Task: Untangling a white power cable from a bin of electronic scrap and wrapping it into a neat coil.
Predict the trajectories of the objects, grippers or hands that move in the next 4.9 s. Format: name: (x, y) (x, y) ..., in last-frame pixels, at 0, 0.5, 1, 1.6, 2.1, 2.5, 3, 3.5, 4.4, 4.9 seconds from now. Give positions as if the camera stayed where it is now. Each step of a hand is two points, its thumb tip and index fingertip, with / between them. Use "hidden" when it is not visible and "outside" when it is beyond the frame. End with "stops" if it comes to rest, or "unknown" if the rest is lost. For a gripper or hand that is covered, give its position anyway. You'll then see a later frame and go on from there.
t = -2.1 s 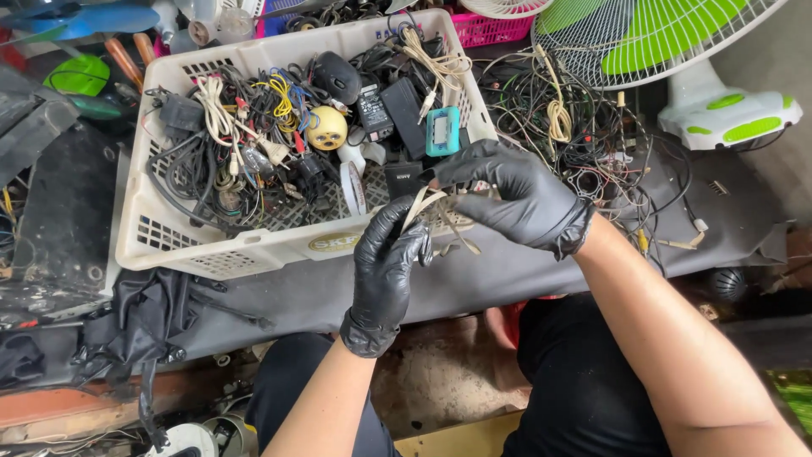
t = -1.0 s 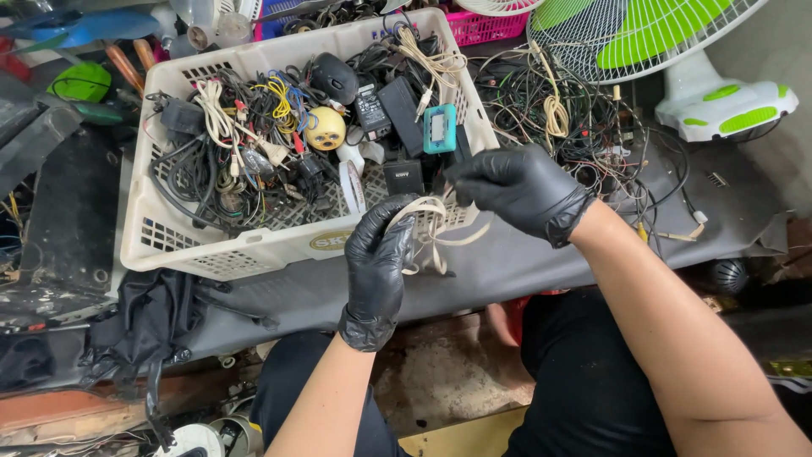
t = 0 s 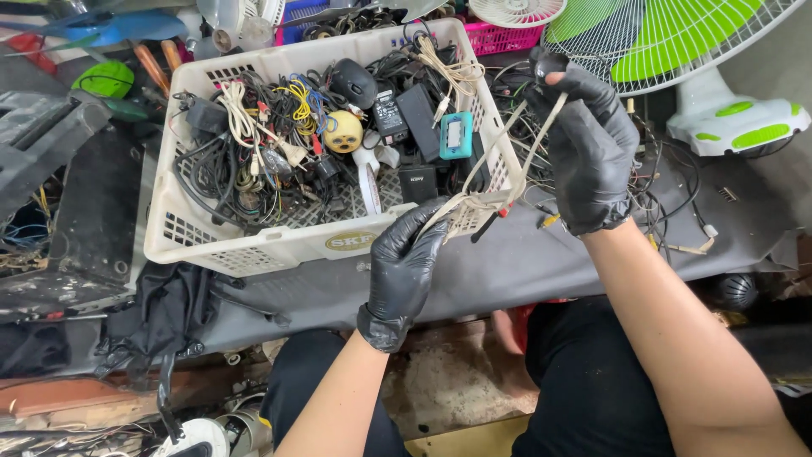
white power cable: (480, 203) (447, 214) (451, 211) (453, 216) (442, 210) (445, 209) (441, 206) (459, 206) (452, 199) (457, 217)
left hand: (443, 226)/(444, 202) (441, 216)/(440, 197) (447, 223)/(443, 202) (428, 221)/(432, 199) (435, 223)/(431, 200) (445, 219)/(441, 195) (429, 222)/(432, 219) (418, 216)/(426, 214) (416, 217)/(417, 229) (436, 223)/(441, 215)
right hand: (565, 107)/(555, 83) (476, 179)/(459, 162) (484, 164)/(477, 161) (605, 70)/(604, 61) (460, 222)/(444, 183) (457, 201)/(445, 185) (465, 197)/(455, 171) (533, 116)/(524, 124) (571, 97)/(562, 91) (459, 211)/(454, 213)

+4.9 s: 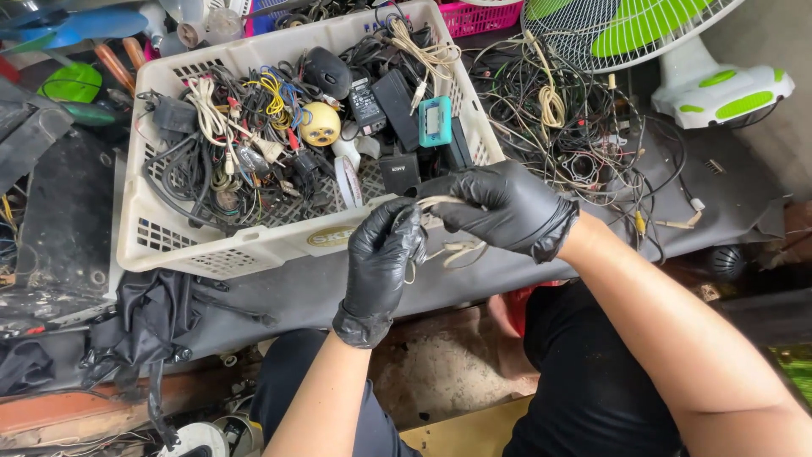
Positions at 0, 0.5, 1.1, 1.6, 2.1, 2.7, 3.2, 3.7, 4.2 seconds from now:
white power cable: (438, 207) (460, 209) (448, 183) (435, 210) (447, 223) (455, 218) (441, 216) (437, 202) (421, 209)
left hand: (418, 214)/(423, 206) (429, 214)/(424, 199) (429, 225)/(427, 201) (441, 219)/(435, 199) (419, 220)/(420, 211) (423, 217)/(418, 199) (429, 212)/(419, 200) (439, 215)/(425, 197) (438, 216)/(430, 215)
right hand: (439, 200)/(434, 202) (467, 149)/(459, 144) (491, 117)/(511, 129) (443, 177)/(427, 152) (510, 117)/(482, 95) (537, 77)/(536, 67) (452, 203)/(460, 203) (449, 210)/(457, 208) (431, 199)/(435, 194)

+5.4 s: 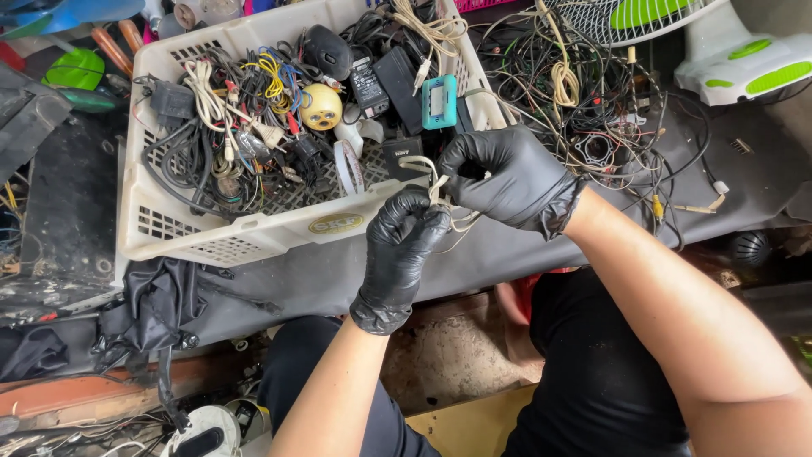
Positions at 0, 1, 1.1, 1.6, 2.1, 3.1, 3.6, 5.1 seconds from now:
white power cable: (436, 193) (426, 193) (427, 200) (422, 195) (444, 196) (451, 181) (485, 184) (477, 203)
left hand: (448, 212)/(437, 212) (389, 195)/(389, 181) (388, 194)/(388, 178) (378, 175)/(388, 163) (444, 205)/(437, 195) (364, 220)/(384, 254) (423, 209)/(434, 229) (459, 207)/(460, 209)
right hand: (447, 175)/(447, 177) (437, 162)/(428, 155) (437, 176)/(429, 171) (441, 179)/(436, 166) (450, 163)/(448, 157) (484, 150)/(468, 145) (516, 139)/(504, 138) (478, 173)/(473, 175)

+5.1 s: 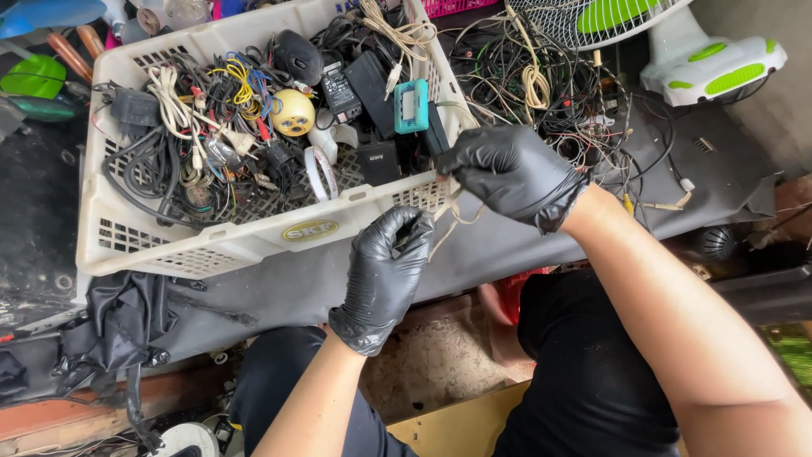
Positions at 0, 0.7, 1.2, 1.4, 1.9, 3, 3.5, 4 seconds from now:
white power cable: (450, 207) (442, 210) (461, 181) (470, 191) (455, 192) (444, 225) (443, 215) (424, 204)
left hand: (433, 211)/(434, 214) (446, 220)/(439, 221) (433, 238)/(426, 252) (427, 264)/(423, 272) (456, 230)/(436, 206) (427, 223)/(421, 215) (430, 207)/(426, 203) (369, 203)/(372, 207)
right hand: (450, 178)/(445, 179) (433, 179)/(422, 184) (498, 110)/(481, 113) (531, 81)/(522, 80) (470, 136)/(461, 137) (466, 126)/(463, 124) (422, 186)/(415, 170) (420, 165)/(423, 128)

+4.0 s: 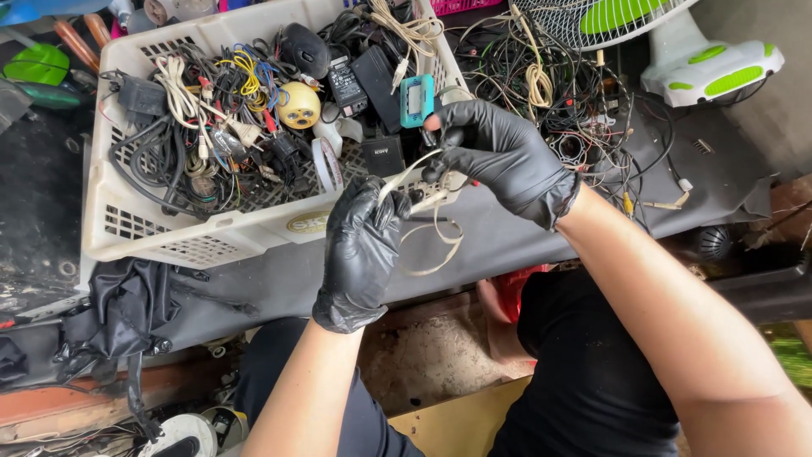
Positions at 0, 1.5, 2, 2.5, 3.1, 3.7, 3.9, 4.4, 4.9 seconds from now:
white power cable: (429, 198) (438, 174) (474, 164) (425, 197) (507, 135) (513, 146) (450, 185) (501, 151) (491, 172)
left hand: (375, 196)/(378, 199) (303, 229)/(355, 240) (386, 228)/(386, 237) (410, 215)/(407, 212) (422, 219)/(430, 217) (426, 213)/(432, 212) (424, 203)/(433, 212) (439, 220)/(451, 206) (430, 217)/(433, 194)
right hand: (426, 159)/(429, 123) (526, 71)/(511, 107) (637, 2)/(638, 53) (428, 173)/(406, 154) (646, 11)/(653, 49) (416, 209)/(424, 198) (439, 162)/(473, 167) (591, 41)/(611, 90) (510, 90)/(502, 89)

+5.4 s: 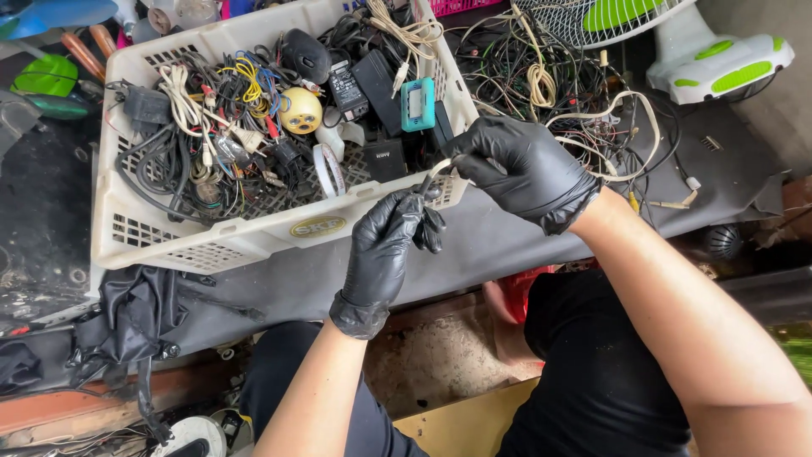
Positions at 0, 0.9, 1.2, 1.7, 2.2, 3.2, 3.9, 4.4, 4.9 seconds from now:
white power cable: (443, 166) (437, 189) (437, 205) (436, 189) (436, 199) (407, 230) (396, 214) (399, 220) (409, 231)
left hand: (424, 201)/(437, 194) (432, 203)/(429, 191) (443, 209)/(443, 205) (437, 206)/(425, 201) (445, 219)/(429, 203) (387, 193)/(390, 186) (382, 196)/(384, 184) (375, 194)/(378, 185) (395, 197)/(397, 193)
right hand: (455, 159)/(461, 167) (439, 205)/(444, 198) (434, 211)/(438, 193) (424, 207)/(428, 191) (420, 195)/(424, 194) (438, 237)/(432, 235) (402, 224)/(403, 213) (431, 227)/(435, 239) (428, 218)/(428, 213)

